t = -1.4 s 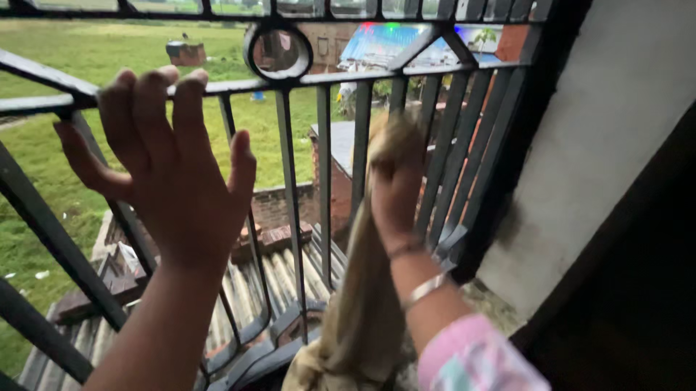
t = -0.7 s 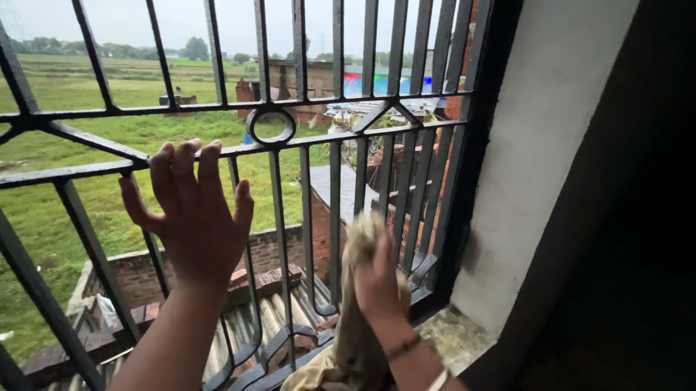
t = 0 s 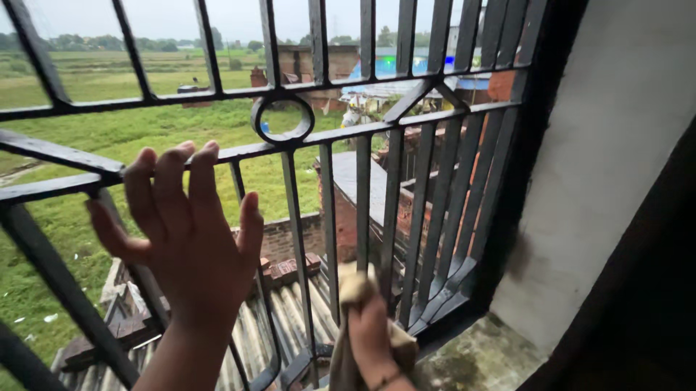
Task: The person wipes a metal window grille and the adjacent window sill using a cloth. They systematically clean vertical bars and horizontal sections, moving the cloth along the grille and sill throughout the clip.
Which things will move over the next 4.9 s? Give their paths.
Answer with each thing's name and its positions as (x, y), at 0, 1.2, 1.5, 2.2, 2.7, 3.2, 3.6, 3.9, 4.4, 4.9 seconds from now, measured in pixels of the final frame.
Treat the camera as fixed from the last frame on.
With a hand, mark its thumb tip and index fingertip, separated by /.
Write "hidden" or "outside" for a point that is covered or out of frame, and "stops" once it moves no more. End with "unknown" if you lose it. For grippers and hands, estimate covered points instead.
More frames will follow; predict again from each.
beige cloth: (350, 337) (347, 340) (372, 362) (423, 307) (406, 314) (357, 305) (324, 261) (361, 263) (371, 311) (340, 320)
left hand: (249, 192)/(204, 148) (240, 192)/(192, 146) (240, 197)/(194, 145) (389, 284)/(385, 276) (400, 219)/(407, 222) (336, 232)/(334, 227) (243, 184)/(202, 125) (245, 187)/(214, 132) (246, 190)/(214, 139) (240, 209)/(198, 143)
right hand: (350, 288)/(355, 272) (348, 316)/(355, 305) (399, 319)/(403, 295) (453, 195)/(455, 174) (435, 231)/(422, 211) (385, 217)/(379, 213) (327, 192)/(340, 167) (305, 164)/(332, 133) (315, 265)/(345, 239) (344, 322)/(353, 292)

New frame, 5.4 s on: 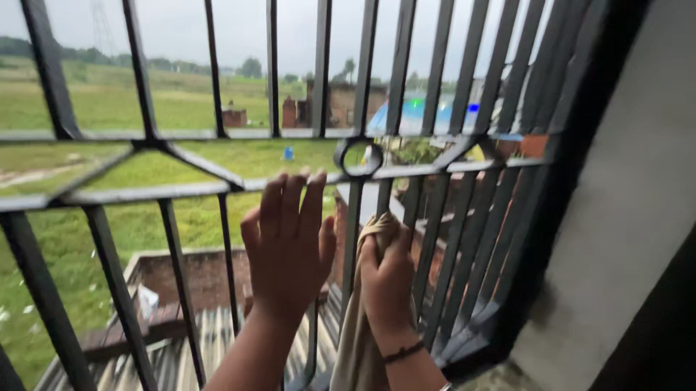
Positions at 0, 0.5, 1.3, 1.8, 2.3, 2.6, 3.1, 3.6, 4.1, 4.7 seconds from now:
beige cloth: (357, 315) outside (359, 390) outside (327, 345) (329, 383) (332, 379) (353, 390) (347, 315) outside
left hand: (329, 221)/(317, 175) (332, 215)/(323, 167) (331, 215)/(318, 173) (321, 223)/(316, 177) (323, 224)/(324, 176) (321, 216)/(325, 179) (320, 229)/(316, 179) (286, 219)/(299, 174) (286, 242)/(284, 198) (283, 255)/(295, 208)
right hand: (371, 236)/(387, 220) (360, 329)/(375, 306) (368, 270)/(375, 255) (377, 340)/(385, 316) (349, 196)/(369, 182) (346, 276)/(364, 258) (339, 324)/(369, 297) (329, 307)/(323, 286) (335, 237)/(334, 199) outside/(307, 368)

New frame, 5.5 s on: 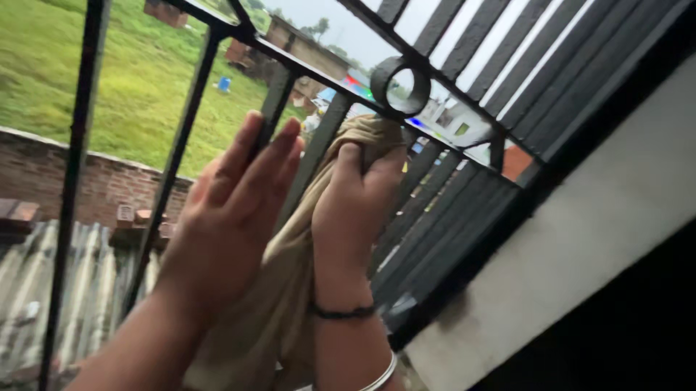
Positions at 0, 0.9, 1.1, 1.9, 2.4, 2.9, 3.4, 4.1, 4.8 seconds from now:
beige cloth: (277, 282) (185, 374) (205, 366) (360, 343) (398, 348) (309, 273) (268, 305) (265, 315) (260, 280)
left hand: (266, 201)/(295, 140) (214, 203)/(262, 140) (225, 253)/(268, 182) (385, 226)/(378, 213) (282, 197)/(312, 135) (276, 181)/(288, 125) (275, 180)/(294, 122) (278, 198)/(282, 122) (273, 178)/(292, 136)
right hand: (353, 137)/(370, 120) (240, 312)/(261, 293) (268, 329)/(274, 313) (431, 314)/(415, 314) (430, 280)/(419, 241) (354, 160)/(397, 137) (309, 224)/(333, 211) (323, 234)/(319, 205) (315, 155)/(322, 147)

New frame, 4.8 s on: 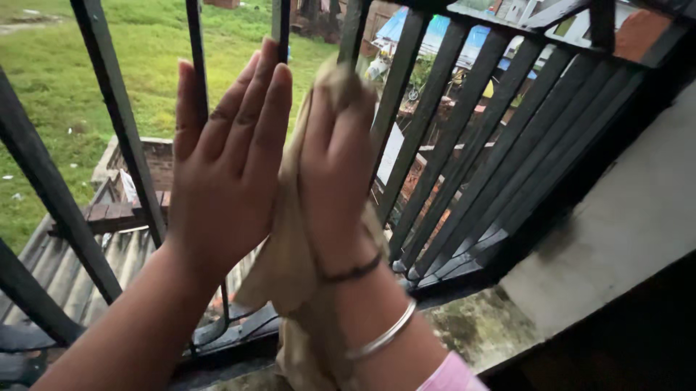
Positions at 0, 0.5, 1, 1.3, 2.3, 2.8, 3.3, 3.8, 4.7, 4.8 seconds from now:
beige cloth: (294, 250) (258, 334) (292, 265) (292, 253) (253, 332) (268, 302) (259, 357) (273, 307) (220, 308) (230, 312)
left hand: (271, 129)/(275, 66) (231, 161)/(246, 64) (150, 61)/(208, 102) (165, 56)/(222, 107) (147, 82)/(177, 102) (93, 64)/(144, 80) (45, 46)/(103, 70) (77, 56)/(126, 83) (100, 70)/(130, 80) (91, 72)/(128, 85)
right hand: (323, 92)/(333, 80) (280, 267)/(315, 244) (316, 52)/(369, 8) (334, 16)/(349, 9) (327, 251)/(329, 232) (281, 161)/(327, 87) (279, 299)/(291, 259) (330, 196)/(337, 143) (257, 154)/(261, 83) (268, 181)/(271, 124)

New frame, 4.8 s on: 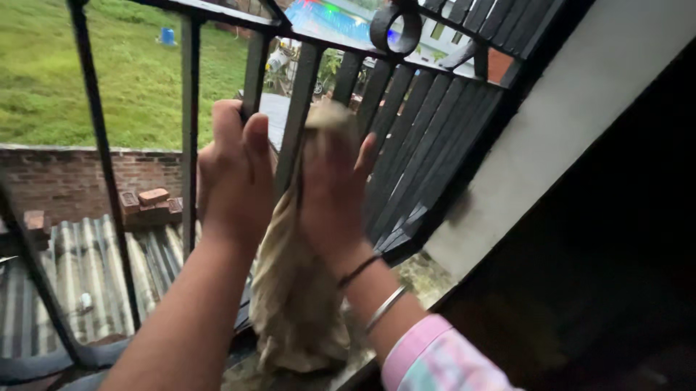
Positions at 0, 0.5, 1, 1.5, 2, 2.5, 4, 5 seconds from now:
beige cloth: (296, 266) (297, 282) (290, 290) (303, 295) (313, 255) (270, 312) (294, 300) (364, 252)
left hand: (260, 119)/(249, 121) (255, 115)/(238, 112) (262, 118)/(253, 119) (274, 122)/(263, 126) (285, 129)/(274, 128) (266, 130)/(268, 132) (239, 254)/(217, 218) (367, 267)/(352, 253)
right hand: (308, 177)/(311, 139) (296, 196)/(302, 151) (296, 220)/(295, 200) (317, 244)/(305, 211) (325, 171)/(328, 143) (287, 301)/(281, 271) (256, 227)/(273, 203) (369, 254)/(365, 224)

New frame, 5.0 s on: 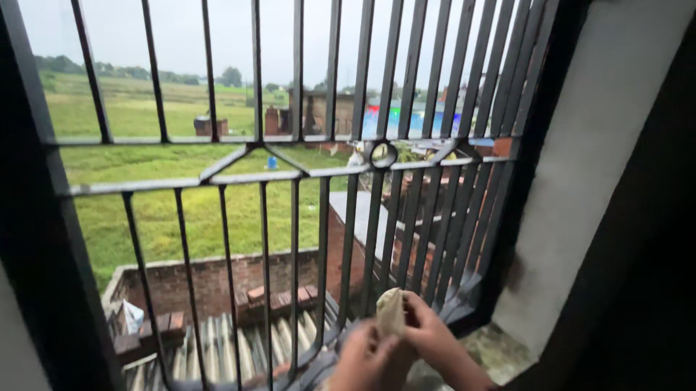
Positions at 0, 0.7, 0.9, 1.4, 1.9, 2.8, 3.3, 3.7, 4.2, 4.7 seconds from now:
beige cloth: (391, 326) (444, 309) (436, 320) (438, 311) (360, 279) (339, 338) (301, 378) (338, 343) (310, 296) (291, 306)
left hand: (394, 339)/(382, 328) (403, 299)/(401, 284) (390, 287)/(391, 294) (351, 299)/(350, 294) (352, 219)/(333, 192) (323, 312)/(303, 296) (335, 372)/(317, 345) (335, 273)/(334, 259) (269, 255)/(241, 219) (255, 272)/(238, 229)
right hand: (395, 327)/(391, 299) (469, 277)/(446, 269) (475, 269)/(455, 263) (510, 244)/(490, 240) (421, 240)/(416, 228) (339, 317)/(351, 292) (353, 358)/(357, 342) (355, 294)/(353, 296) (298, 233)/(320, 196) (304, 228)/(316, 218)

